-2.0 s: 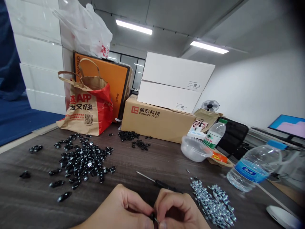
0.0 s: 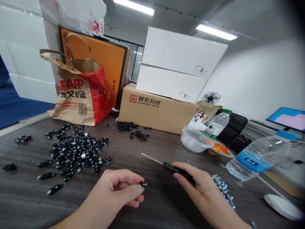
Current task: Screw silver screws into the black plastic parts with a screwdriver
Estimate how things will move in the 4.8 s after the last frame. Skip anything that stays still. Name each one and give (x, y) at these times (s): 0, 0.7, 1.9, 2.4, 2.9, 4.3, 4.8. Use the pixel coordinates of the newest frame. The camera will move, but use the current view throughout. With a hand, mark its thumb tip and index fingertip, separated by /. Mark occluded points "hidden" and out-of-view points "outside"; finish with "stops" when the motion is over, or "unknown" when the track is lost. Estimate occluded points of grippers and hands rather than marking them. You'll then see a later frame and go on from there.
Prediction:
black-handled screwdriver: (168, 167) (186, 188) (172, 171) hidden hidden (169, 171) (168, 169)
small black plastic part: (142, 184) (140, 179) (131, 164) (131, 163) (132, 164) (131, 164) (130, 161)
silver screw: (145, 184) (144, 179) (134, 165) (134, 165) (135, 165) (135, 164) (134, 162)
left hand: (146, 186)/(143, 182) (140, 177)/(141, 177) (135, 166)/(135, 164) (134, 164)/(134, 162) (134, 165)/(135, 162) (134, 164)/(134, 162) (133, 161)/(133, 158)
right hand: (175, 174)/(170, 164) (193, 188)/(195, 184) (193, 171)/(189, 169) unknown

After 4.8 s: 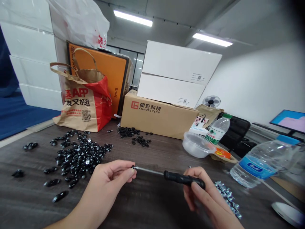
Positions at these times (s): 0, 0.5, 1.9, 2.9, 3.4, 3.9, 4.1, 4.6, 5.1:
black-handled screwdriver: (170, 176) (170, 176) (170, 178) (170, 178) (169, 178) (169, 178) (170, 180) (171, 182) (157, 209)
small black plastic part: (133, 167) (133, 169) (133, 170) (134, 170) (133, 169) (133, 170) (134, 172) (136, 176) hidden
silver screw: (136, 168) (136, 170) (136, 170) (136, 171) (135, 170) (135, 171) (136, 172) (138, 177) hidden
left hand: (136, 168)/(136, 165) (136, 170)/(137, 167) (135, 171)/(137, 168) (137, 172)/(138, 170) (136, 172)/(138, 170) (136, 173)/(137, 170) (136, 174)/(138, 171) (135, 179)/(140, 178) (122, 177)/(131, 169)
right hand: (193, 175)/(188, 185) (193, 176)/(190, 188) (192, 175)/(191, 191) (193, 177)/(189, 190) (193, 177)/(191, 190) (193, 177)/(190, 194) (192, 176)/(189, 190) (186, 169)/(198, 203) (170, 193)/(176, 207)

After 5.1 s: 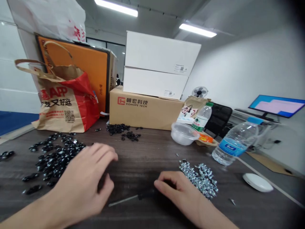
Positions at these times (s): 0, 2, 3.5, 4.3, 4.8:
small black plastic part: hidden (138, 196) (143, 212) stops
silver screw: hidden hidden (147, 220) (144, 217) (146, 213)
left hand: (106, 172)/(116, 163) (146, 208)/(139, 193) (146, 223)/(144, 211) (143, 214)/(151, 212) (146, 209)/(143, 206)
right hand: (154, 179)/(161, 191) (150, 198)/(147, 205) (144, 219)/(147, 225) (143, 216)/(144, 224) (144, 213)/(146, 215)

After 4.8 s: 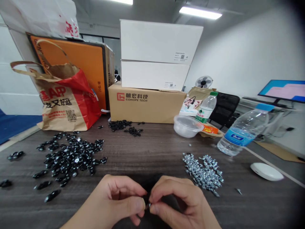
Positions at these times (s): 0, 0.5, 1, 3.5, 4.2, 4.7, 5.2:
black-handled screwdriver: (148, 186) (148, 186) (148, 186) hidden hidden (155, 156) (156, 156)
small black plastic part: (146, 205) (146, 206) (146, 210) (124, 159) (122, 157) (119, 154) (120, 155)
silver screw: (150, 205) (150, 210) (150, 214) (127, 159) (125, 158) (122, 154) (123, 155)
left hand: (148, 201)/(146, 199) (149, 207)/(148, 206) (149, 213)/(151, 212) (124, 159)/(126, 156) (121, 158)/(124, 156) stops
right hand: (147, 205)/(149, 207) (147, 210)/(147, 215) (146, 213)/(149, 218) unknown

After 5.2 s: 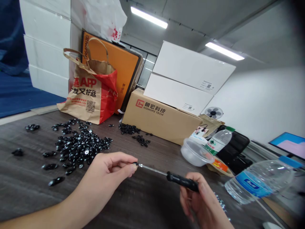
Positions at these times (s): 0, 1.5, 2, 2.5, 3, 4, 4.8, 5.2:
left hand: (139, 166)/(139, 163) (140, 168)/(140, 165) (139, 167)/(141, 166) (139, 168)/(142, 166) (139, 167)/(143, 166) (138, 167)/(143, 168) stops
right hand: (199, 177)/(189, 186) (198, 182)/(190, 186) (200, 181)/(191, 190) (198, 180)/(192, 190) (199, 182)/(191, 191) (201, 181)/(194, 196) (200, 185)/(191, 192) (201, 183)/(195, 199)

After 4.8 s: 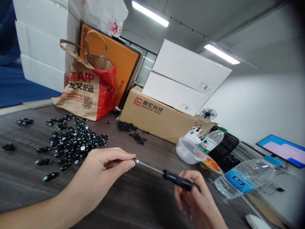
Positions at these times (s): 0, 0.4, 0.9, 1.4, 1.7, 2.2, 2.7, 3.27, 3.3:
black-handled screwdriver: (167, 175) (168, 176) (166, 178) (157, 209) (150, 207) (150, 207) hidden hidden hidden
small black plastic part: (133, 160) (133, 160) (132, 158) (130, 154) (134, 177) (141, 187) (147, 203) (151, 217) (151, 217)
silver screw: (136, 160) (136, 161) (134, 159) (133, 155) (136, 178) hidden hidden hidden hidden
silver screw: hidden hidden hidden hidden hidden hidden (162, 205) (155, 219) (155, 219)
left hand: (134, 162)/(139, 165) (134, 162)/(139, 165) (133, 161)/(138, 160) (133, 157)/(139, 157) (139, 181)/(137, 180) (146, 185)/(144, 184) (150, 205)/(147, 205) (154, 216)/(155, 225) (154, 216)/(155, 227)
right hand: (193, 180)/(184, 187) (193, 179)/(187, 193) (190, 186)/(182, 197) (169, 183)/(180, 213) (189, 176)/(188, 183) (188, 181)/(183, 183) (164, 205)/(164, 213) (154, 227)/(155, 227) (154, 228)/(155, 227)

